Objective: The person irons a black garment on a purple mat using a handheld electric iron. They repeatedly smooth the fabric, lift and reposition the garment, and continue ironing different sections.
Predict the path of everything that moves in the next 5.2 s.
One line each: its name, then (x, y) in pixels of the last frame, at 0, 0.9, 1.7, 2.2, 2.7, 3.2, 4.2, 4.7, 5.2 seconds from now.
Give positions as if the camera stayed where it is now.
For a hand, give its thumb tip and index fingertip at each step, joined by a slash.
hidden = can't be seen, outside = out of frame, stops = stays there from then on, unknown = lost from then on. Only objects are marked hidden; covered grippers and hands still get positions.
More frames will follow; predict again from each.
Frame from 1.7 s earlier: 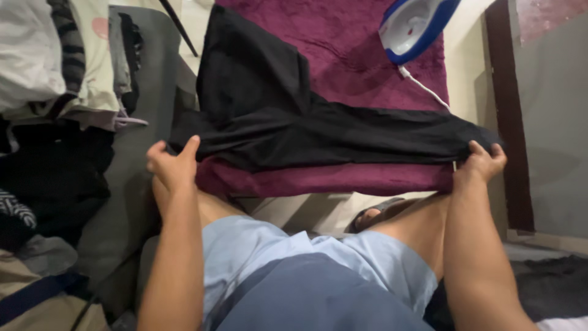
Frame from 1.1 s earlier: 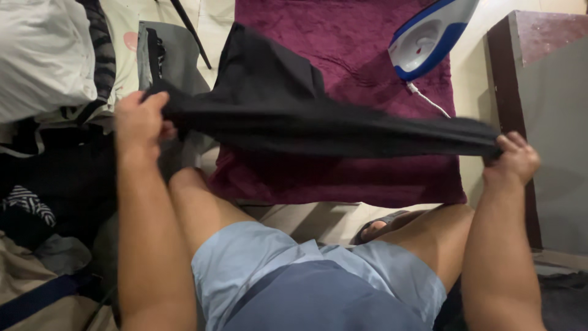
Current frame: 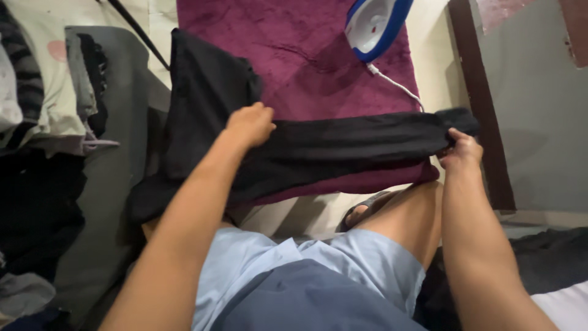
black long-sleeved shirt: (266, 152) (270, 145) (262, 145) (253, 136) stops
blue and white electric iron: (377, 26) (377, 26) (522, 66) (376, 140) (306, 162) (296, 161) (336, 124) (318, 124) (320, 125)
left hand: (273, 127)/(267, 120) (278, 116)/(273, 112) (272, 115)/(267, 113) (256, 128)/(250, 122) (191, 181)/(189, 187) (215, 182)/(207, 183) (231, 191)/(211, 196) (229, 190)/(212, 193) (228, 191)/(215, 192)
right hand: (453, 126)/(451, 124) (390, 78)/(422, 59) (519, 97)/(539, 86) (391, 142)/(400, 125) (311, 166)/(326, 150) (306, 168)/(323, 152) (339, 119)/(356, 107) (317, 117)/(334, 108) (321, 119)/(337, 108)

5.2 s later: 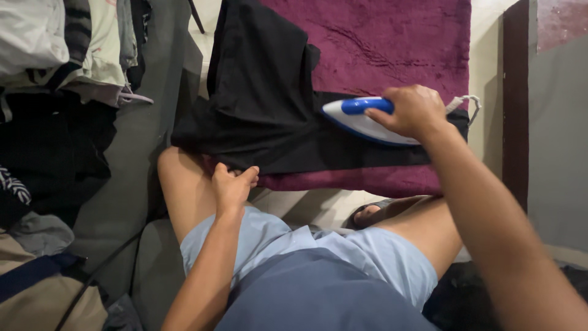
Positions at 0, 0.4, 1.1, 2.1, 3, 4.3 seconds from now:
blue and white electric iron: (375, 120) (351, 133) (316, 151) (394, 152) (383, 131) (455, 133)
left hand: (256, 167)/(241, 166) (257, 167)/(241, 165) (243, 155)/(227, 153) (254, 171)/(251, 166) (311, 179)/(305, 153) (329, 181)/(322, 150)
right hand: (368, 113)/(386, 105) (349, 139)/(364, 122) (314, 159)/(328, 143) (392, 157)/(410, 144) (378, 125)/(400, 123) (454, 123)/(475, 117)

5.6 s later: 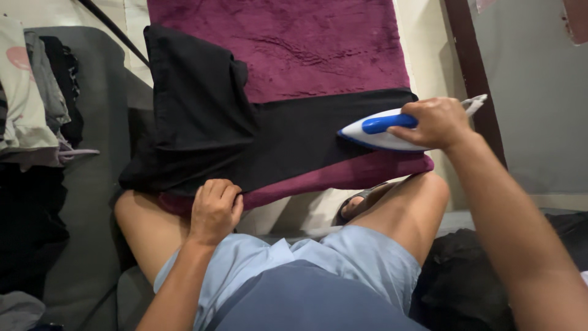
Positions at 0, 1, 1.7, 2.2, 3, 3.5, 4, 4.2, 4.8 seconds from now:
black long-sleeved shirt: (243, 133) (243, 133) (243, 133) (243, 133) (243, 133) (243, 133) (241, 134) (242, 133) (231, 132)
blue and white electric iron: (390, 130) (277, 168) (327, 154) (342, 143) (367, 123) (470, 115) (510, 121) (508, 114) (470, 103)
left hand: (241, 197)/(239, 191) (218, 204)/(213, 198) (254, 194)/(246, 182) (288, 201)/(276, 174) (305, 189)/(297, 165) (337, 120)/(325, 85) (351, 110)/(341, 107) (340, 110)/(330, 112) (316, 140)/(298, 118)
right hand: (389, 132)/(408, 121) (270, 186)/(284, 167) (321, 163)/(340, 151) (335, 144)/(358, 136) (365, 117)/(384, 110) (483, 97)/(492, 110) (539, 109)/(531, 123) (536, 104)/(532, 115) (494, 85)/(499, 95)

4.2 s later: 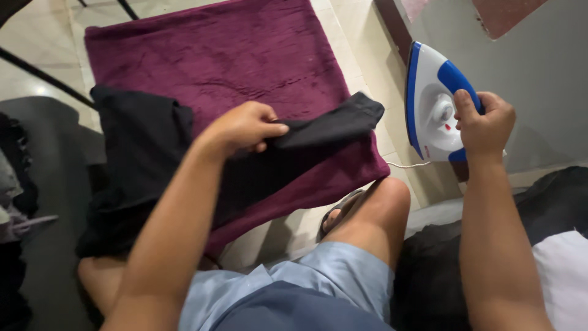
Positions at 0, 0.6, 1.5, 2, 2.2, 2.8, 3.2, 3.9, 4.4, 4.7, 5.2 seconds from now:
black long-sleeved shirt: (188, 175) (177, 177) (190, 178) (188, 178) (187, 175) (190, 174) (191, 173) (190, 176) (192, 169) stops
blue and white electric iron: (439, 106) (401, 103) (411, 114) (421, 114) (424, 111) (422, 111) (422, 113) (427, 109) (335, 141) (337, 134) (357, 124)
left hand: (281, 133)/(275, 136) (264, 166)/(244, 148) (321, 160)/(306, 151) (333, 143)/(314, 137) (341, 124)/(324, 124) (347, 126)/(341, 111) (351, 143)/(355, 117) (348, 122)/(355, 96) (271, 161)/(254, 157) (261, 163)/(251, 158) (260, 162)/(251, 157)
right hand: (459, 93)/(461, 103) (415, 83)/(424, 91) (420, 98)/(435, 102) (433, 97)/(446, 103) (439, 97)/(448, 100) (435, 95)/(446, 100) (434, 98)/(444, 101) (438, 97)/(451, 99) (333, 141)/(355, 132) (332, 126)/(353, 122) (350, 109)/(372, 109)

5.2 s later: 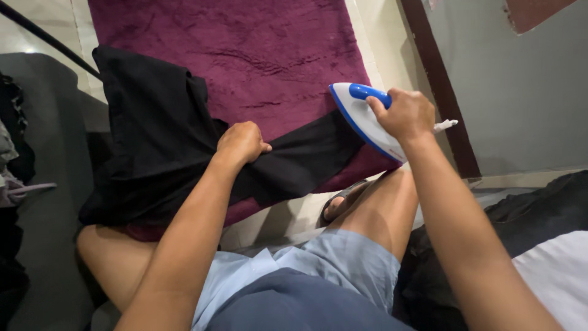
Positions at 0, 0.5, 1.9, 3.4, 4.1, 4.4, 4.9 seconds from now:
blue and white electric iron: (372, 118) (349, 144) (356, 136) (359, 134) (357, 118) (366, 40) outside
left hand: (268, 150)/(258, 144) (268, 151)/(257, 144) (261, 153)/(255, 137) (298, 204)/(294, 201) (300, 197)/(297, 194) (286, 190)/(280, 169) (207, 165)/(188, 146)
right hand: (367, 101)/(388, 103) (348, 159)/(359, 142) (358, 138)/(371, 121) (356, 134)/(376, 123) (353, 109)/(374, 102) (376, 32)/(389, 38) (345, 25)/outside

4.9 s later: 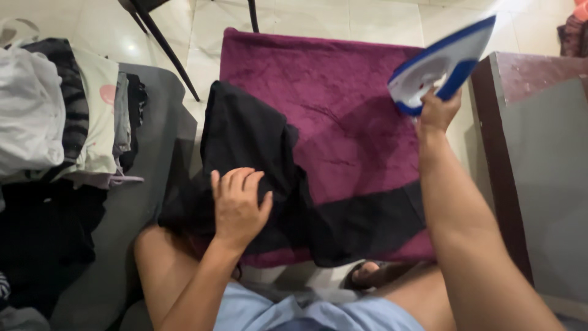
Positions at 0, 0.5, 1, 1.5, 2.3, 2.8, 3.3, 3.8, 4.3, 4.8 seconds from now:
black long-sleeved shirt: (280, 188) (280, 188) (246, 179) (193, 213) (188, 180) (78, 220) (227, 253) (282, 232) (266, 250) (243, 256)
blue and white electric iron: (436, 69) (430, 64) (369, 102) stops
left hand: (270, 194)/(260, 173) (216, 172)/(181, 169) (185, 209)/(176, 198) (149, 174)/(134, 144) (46, 148)/(32, 141) outside (171, 162)/(173, 151) (242, 206)/(245, 201) (220, 228)/(225, 229) (197, 203)/(206, 207)
right hand: (425, 94)/(445, 74) (416, 102)/(453, 90) (305, 154)/(307, 129) (175, 163)/(168, 149) (303, 133)/(287, 119) (191, 164)/(176, 156) (302, 255)/(279, 241) (361, 221)/(344, 203) (339, 221)/(323, 200) (331, 256)/(328, 255)

